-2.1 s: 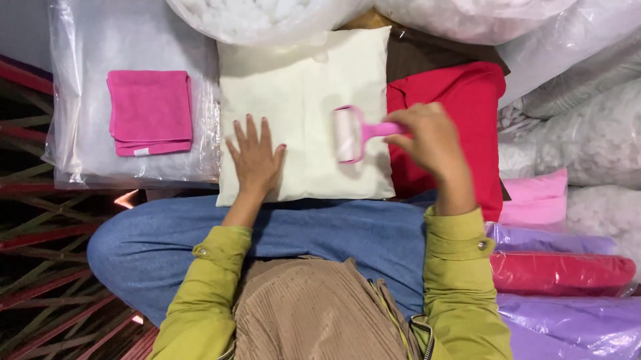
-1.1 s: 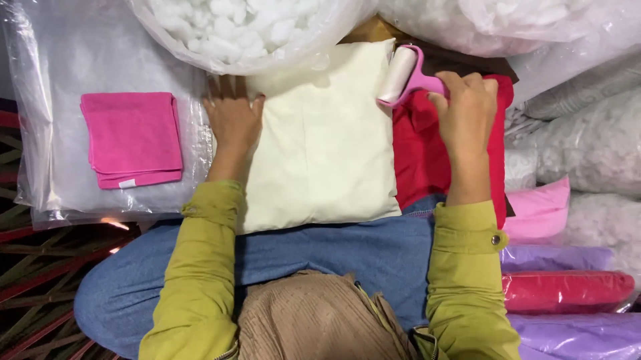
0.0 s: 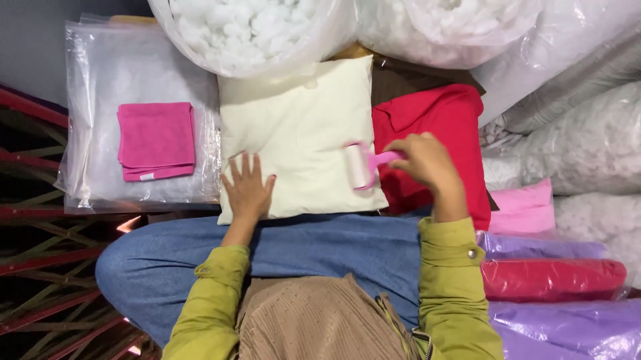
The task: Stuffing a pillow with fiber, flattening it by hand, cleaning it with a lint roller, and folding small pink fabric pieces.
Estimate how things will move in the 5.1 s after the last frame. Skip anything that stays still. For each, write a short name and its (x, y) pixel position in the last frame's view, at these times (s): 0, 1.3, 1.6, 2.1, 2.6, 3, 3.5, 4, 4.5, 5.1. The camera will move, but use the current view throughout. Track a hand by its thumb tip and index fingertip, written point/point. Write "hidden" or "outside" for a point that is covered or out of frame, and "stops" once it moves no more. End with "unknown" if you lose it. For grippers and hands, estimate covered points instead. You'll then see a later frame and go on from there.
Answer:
pink lint roller: (374, 162) (360, 118) (393, 127) (344, 174) (362, 133) (366, 96) (380, 82) (329, 156) (370, 175) (336, 116)
left hand: (275, 175)/(256, 157) (292, 121)/(274, 102) (272, 157)/(252, 139) (296, 180)/(284, 157) (274, 134)/(258, 117) (274, 114)/(256, 90) (278, 102)/(260, 101) (294, 165)/(278, 144) (273, 186)/(255, 163) (287, 130)/(271, 106)
right hand: (392, 168)/(390, 153) (381, 130)/(383, 113) (414, 138)/(416, 123) (365, 180)/(363, 164) (381, 135)/(379, 121) (384, 103)/(385, 89) (397, 96)/(402, 81) (353, 161)/(350, 146) (389, 178)/(387, 165) (357, 122)/(356, 107)

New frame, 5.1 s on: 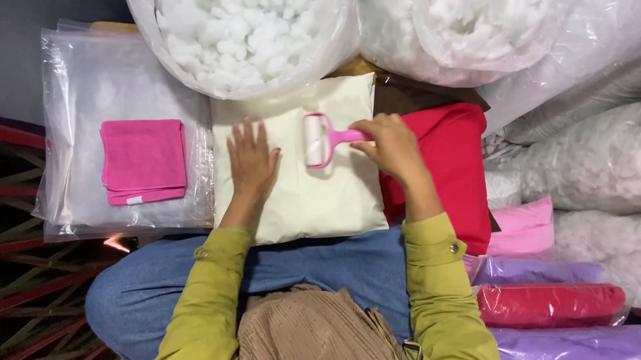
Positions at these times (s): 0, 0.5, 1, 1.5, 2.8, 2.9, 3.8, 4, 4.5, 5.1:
pink lint roller: (333, 138) (345, 90) (384, 130) (337, 206) (385, 99) (411, 103) (417, 136) stops
left hand: (280, 149)/(262, 124) (273, 112)/(253, 87) (251, 156)/(225, 135) (294, 200)/(278, 175) (277, 139)/(256, 113) (272, 138)/(249, 115) (283, 151)/(257, 125) (284, 152)/(268, 126) (278, 184)/(260, 162) (296, 212)/(279, 184)
right hand: (355, 146)/(354, 130) (362, 103)/(366, 87) (403, 147)/(407, 132) (364, 217)/(359, 200) (400, 114)/(406, 98) (422, 125)/(437, 102) (307, 137)/(326, 115) (302, 140)/(317, 114) (302, 173)/(312, 152) (322, 214)/(316, 189)

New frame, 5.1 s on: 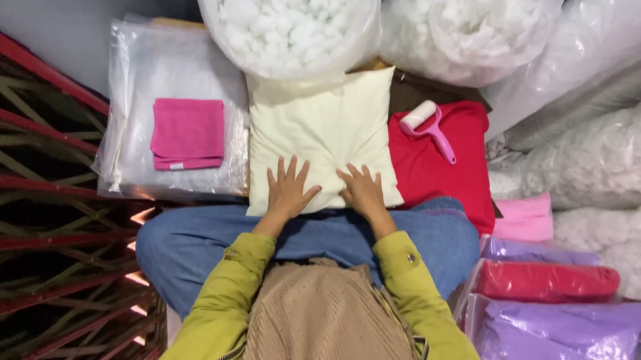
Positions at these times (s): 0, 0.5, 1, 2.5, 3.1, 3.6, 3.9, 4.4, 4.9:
pink lint roller: (430, 128) (430, 128) (430, 128) (430, 128) (430, 128) (430, 128) (428, 134) (351, 171) (380, 134)
left hand: (320, 186)/(306, 164) (314, 211)/(310, 170) (300, 164)/(302, 167) (315, 144)/(305, 125) (315, 147)/(299, 130) (310, 169)/(296, 152) (306, 162)/(292, 145) (296, 176)/(283, 156) (294, 146)/(282, 127)
right hand: (342, 195)/(338, 173) (350, 179)/(351, 179) (384, 185)/(377, 165) (328, 139)/(337, 118) (334, 136)/(347, 119) (330, 168)/(334, 151) (423, 149)/(444, 140) (368, 179)/(362, 165) (394, 142)/(398, 131)

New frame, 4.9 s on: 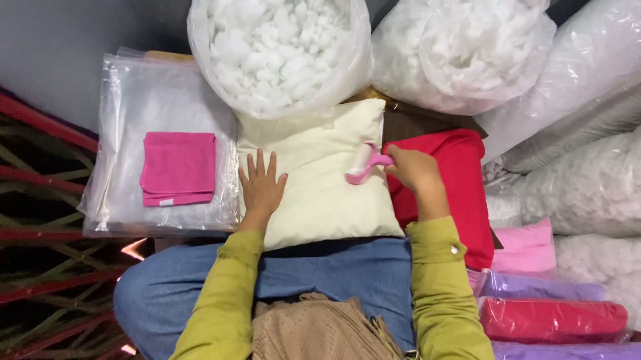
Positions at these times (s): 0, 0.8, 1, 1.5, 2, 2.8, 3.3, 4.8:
pink lint roller: (373, 162) (396, 114) (343, 155) (370, 196) (389, 151) (379, 118) (340, 158) (336, 149)
left hand: (285, 175)/(273, 155) (274, 141)/(257, 125) (298, 160)/(283, 141) (284, 202)/(266, 183) (277, 179)/(255, 163) (269, 135)/(248, 121) (293, 158)/(280, 142) (291, 148)/(281, 130)
right hand: (388, 170)/(392, 158) (410, 122)/(413, 110) (365, 160)/(361, 146) (389, 198)/(384, 187) (410, 158)/(410, 145) (396, 123)/(397, 109) (358, 160)/(355, 149) (354, 153)/(350, 141)

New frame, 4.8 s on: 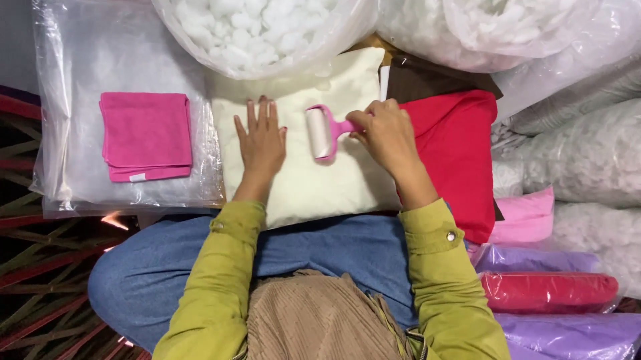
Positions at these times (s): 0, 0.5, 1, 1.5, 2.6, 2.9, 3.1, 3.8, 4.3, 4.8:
pink lint roller: (335, 129) (390, 99) (358, 115) (343, 162) (339, 132) (345, 117) (413, 95) (418, 130) stops
cream pillow: (306, 142) (306, 142) (306, 142) (306, 142) (306, 142) (306, 142) (306, 142) (306, 142) (306, 142) (321, 126)
left hand: (283, 125)/(272, 103) (249, 111)/(232, 99) (268, 124)/(247, 105) (285, 171)/(270, 150) (279, 123)/(267, 104) (291, 115)/(274, 91) (258, 115)/(239, 93) (304, 177)/(294, 154) (335, 145)/(327, 125) (380, 73)/(386, 47)
right hand: (356, 136)/(352, 122) (407, 102)/(409, 88) (381, 123)/(381, 106) (365, 168)/(361, 155) (360, 135)/(358, 121) (369, 122)/(365, 104) (430, 109)/(434, 91) (316, 175)/(321, 151) (343, 185)/(357, 159) (369, 181)/(393, 156)

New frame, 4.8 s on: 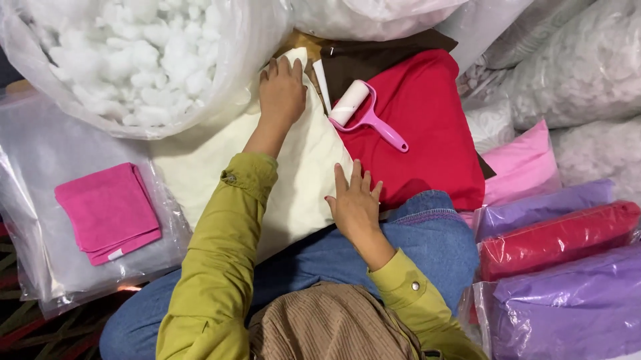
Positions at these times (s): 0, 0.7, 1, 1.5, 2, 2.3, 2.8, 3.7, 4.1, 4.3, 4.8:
pink lint roller: (367, 116) (367, 116) (367, 116) (367, 116) (367, 116) (367, 116) (367, 116) (339, 202) (321, 165) (245, 177) (267, 95)
cream pillow: (262, 160) (275, 209) outside (238, 266) (250, 209) (236, 206) stops
left hand: (301, 86)/(295, 59) (252, 168)/(230, 163) outside (43, 258)/(31, 255) (226, 277)/(217, 255) (227, 208)/(206, 190) (221, 177)/(197, 162) (200, 243)/(173, 229) (195, 219)/(167, 206) (204, 194)/(180, 177) (179, 167)/(148, 151)
right hand: (328, 197)/(342, 165) (357, 218)/(367, 198) (419, 313)/(421, 292) (375, 183)/(369, 172) (333, 241)/(322, 227) (256, 200)/(256, 171) (249, 163)/(250, 138) (359, 213)/(351, 197) (342, 170)/(332, 156) (267, 179)/(254, 169) (284, 95)/(281, 79)

